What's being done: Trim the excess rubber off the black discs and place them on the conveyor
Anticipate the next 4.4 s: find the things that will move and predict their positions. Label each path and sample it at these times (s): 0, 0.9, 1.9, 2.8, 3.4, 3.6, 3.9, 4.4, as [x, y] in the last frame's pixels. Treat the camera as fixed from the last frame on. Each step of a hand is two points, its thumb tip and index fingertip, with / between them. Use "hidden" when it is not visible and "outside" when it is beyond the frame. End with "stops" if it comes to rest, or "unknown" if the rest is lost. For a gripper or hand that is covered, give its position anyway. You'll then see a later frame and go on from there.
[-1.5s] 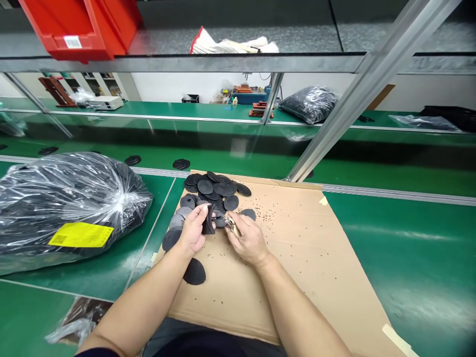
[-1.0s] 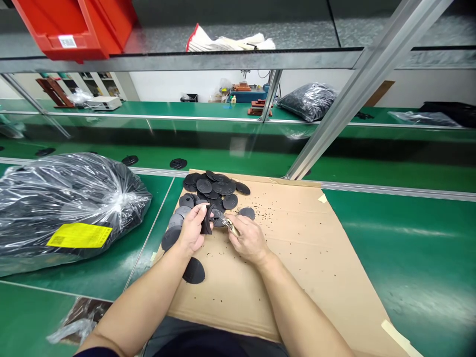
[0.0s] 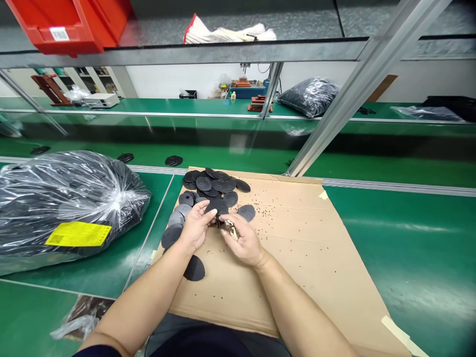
small cutting pliers: [231, 229] [223, 230] [234, 219] [254, 211] [251, 214] [248, 215] [242, 221] [244, 218]
stack of black rubber discs: [213, 211] [209, 219] [210, 214] [216, 216] [224, 218] [222, 218] [223, 220] [224, 222]
left hand: [216, 210]/[209, 201] [212, 207]/[217, 208] [212, 204]/[214, 203] [216, 211]/[214, 205] [226, 218]/[228, 211] [226, 220]/[226, 210] [227, 222]/[226, 214] [229, 224]/[226, 218]
right hand: [224, 232]/[219, 218] [220, 233]/[216, 219] [235, 224]/[228, 214] [248, 214]/[246, 204] [237, 216]/[242, 208] [235, 218]/[238, 210] [231, 221]/[233, 222] [229, 223]/[233, 221]

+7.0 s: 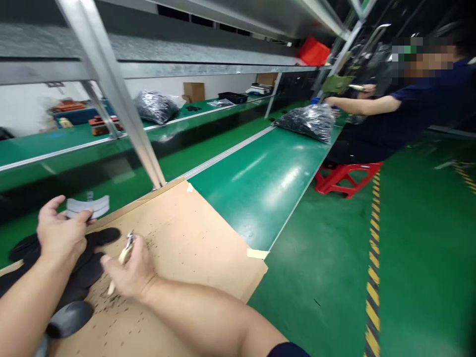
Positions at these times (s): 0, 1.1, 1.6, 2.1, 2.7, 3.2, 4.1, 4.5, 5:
small cutting pliers: [125, 255] [63, 326] [71, 320] [76, 319] [79, 311] [69, 335] [79, 331] [81, 330] [83, 304]
stack of black rubber discs: [88, 207] outside stops
stack of black rubber discs: hidden outside outside outside [10, 345] [26, 351] [33, 352] [38, 352] outside
left hand: [97, 207]/[66, 195] outside/[13, 332] outside/[18, 339] outside/[13, 331] outside/[8, 335] [19, 334]/[39, 314] [24, 334]/[49, 313] [32, 331]/[54, 314] outside
right hand: [104, 262]/[128, 237] [64, 334]/[50, 320] [77, 320]/[55, 316] [81, 317]/[57, 315] [76, 319]/[61, 310] [73, 338]/[47, 332] [90, 331]/[60, 331] [98, 326]/[72, 332] [79, 312]/[77, 301]

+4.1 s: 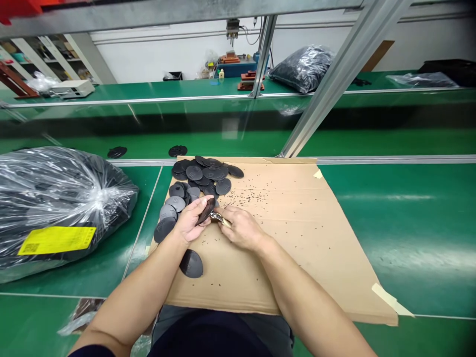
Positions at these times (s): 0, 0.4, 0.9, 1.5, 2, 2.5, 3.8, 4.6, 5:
small cutting pliers: [219, 218] [218, 219] [221, 205] [239, 204] [241, 205] [236, 207] [231, 218] [241, 221] [241, 221]
stack of black rubber discs: [206, 210] [206, 212] [193, 189] [203, 195] [220, 205] [218, 207] [218, 211] [215, 211] [220, 215]
black rubber disc: hidden hidden [208, 205] [222, 202] hidden hidden hidden hidden hidden
left hand: [210, 199]/[211, 197] [211, 200]/[213, 199] [190, 188]/[188, 185] [203, 196]/[202, 195] [220, 209]/[221, 199] [217, 208]/[218, 201] [214, 204]/[220, 201] [214, 212]/[205, 212] [216, 216]/[211, 217]
right hand: [224, 223]/[211, 210] [227, 224]/[214, 215] [220, 208]/[218, 201] [229, 203]/[228, 196] [228, 204]/[229, 203] [224, 206]/[225, 208] [222, 215]/[216, 212] [227, 209]/[224, 203] [230, 211]/[227, 204]

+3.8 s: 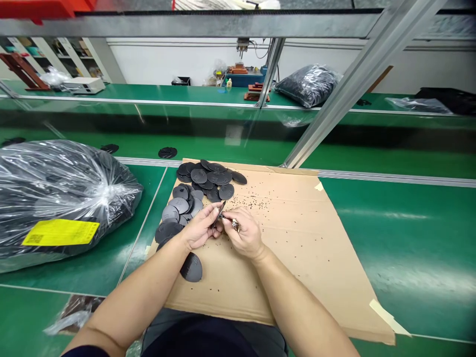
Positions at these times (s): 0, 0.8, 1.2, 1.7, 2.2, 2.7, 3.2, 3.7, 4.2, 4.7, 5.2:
small cutting pliers: [234, 223] [244, 227] [244, 227] [242, 226] [254, 218] [255, 218] [256, 217] [255, 216] [259, 214] [240, 215] [224, 222]
stack of black rubber discs: [219, 215] [216, 216] [220, 220] [221, 221] [207, 183] [217, 151] [208, 151] stops
black rubber disc: [190, 267] [190, 267] [190, 267] [190, 267] [190, 267] [190, 267] [190, 267] [205, 237] [213, 231] stops
pile of grey-black rubber discs: [172, 215] [172, 215] [172, 215] [172, 215] [172, 215] [172, 215] [176, 210] [178, 212] [182, 208] stops
left hand: [219, 209]/[223, 206] [217, 217]/[209, 216] [219, 221]/[215, 221] [218, 222]/[217, 220] [215, 184]/[209, 178] [228, 153]/[223, 144] [205, 250]/[207, 218] [213, 244]/[208, 212] [212, 222]/[213, 208] [207, 219]/[210, 217] [211, 224]/[213, 223]
right hand: [226, 220]/[221, 216] [231, 214]/[228, 208] [233, 217]/[230, 209] [233, 217]/[234, 211] [250, 201]/[248, 198] [253, 201]/[250, 196] [252, 203]/[254, 194] [250, 203]/[252, 194] [256, 200]/[260, 193] [230, 214]/[230, 207] [221, 225]/[217, 219]

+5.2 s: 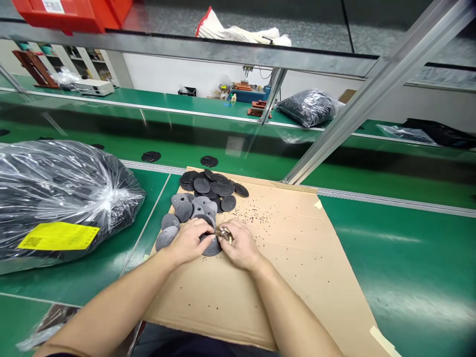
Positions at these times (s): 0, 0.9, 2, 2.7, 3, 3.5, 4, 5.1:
small cutting pliers: [225, 235] [244, 226] [259, 228] [258, 229] [257, 230] [254, 228] [254, 232] [201, 232]
left hand: [213, 236]/[215, 235] [213, 235]/[214, 235] [213, 236]/[215, 235] [213, 237]/[214, 236] [213, 236]/[214, 237] [212, 237]/[213, 238] [217, 248]/[217, 235] [207, 235]/[212, 227]
right hand: [222, 238]/[218, 232] [237, 224]/[236, 222] [252, 213]/[252, 214] [250, 215]/[250, 215] [249, 215]/[249, 214] [246, 216]/[247, 214] [243, 221]/[244, 218] [189, 269]/[213, 220]

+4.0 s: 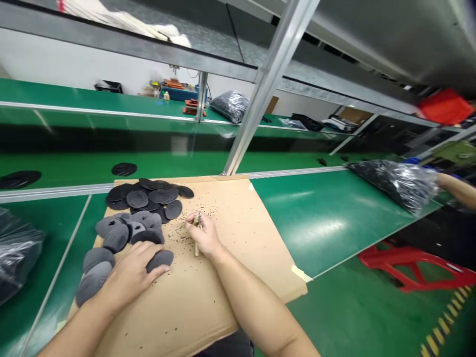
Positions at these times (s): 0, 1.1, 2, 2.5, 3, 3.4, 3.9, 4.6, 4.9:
small cutting pliers: [199, 231] [135, 257] [121, 239] [120, 240] [115, 239] [114, 240] [120, 241] [114, 240] [114, 243]
black rubber disc: [160, 261] [152, 266] [152, 266] [152, 266] [155, 249] [202, 187] stops
small black rubber trimmings: [182, 232] [182, 232] [182, 232] [170, 232] [144, 241] [144, 241] [165, 238] [159, 243] [177, 239]
left hand: [165, 263]/[164, 248] [148, 256]/[154, 243] [132, 242]/[137, 235] [132, 243]/[138, 234] [126, 241]/[132, 233] stops
right hand: [186, 224]/[188, 221] [119, 312]/[143, 240] [218, 211]/[230, 194] [185, 231]/[192, 209] [156, 255]/[153, 247] [206, 182]/[215, 177] [194, 216]/[200, 202] [177, 262]/[173, 230] outside/[128, 304]

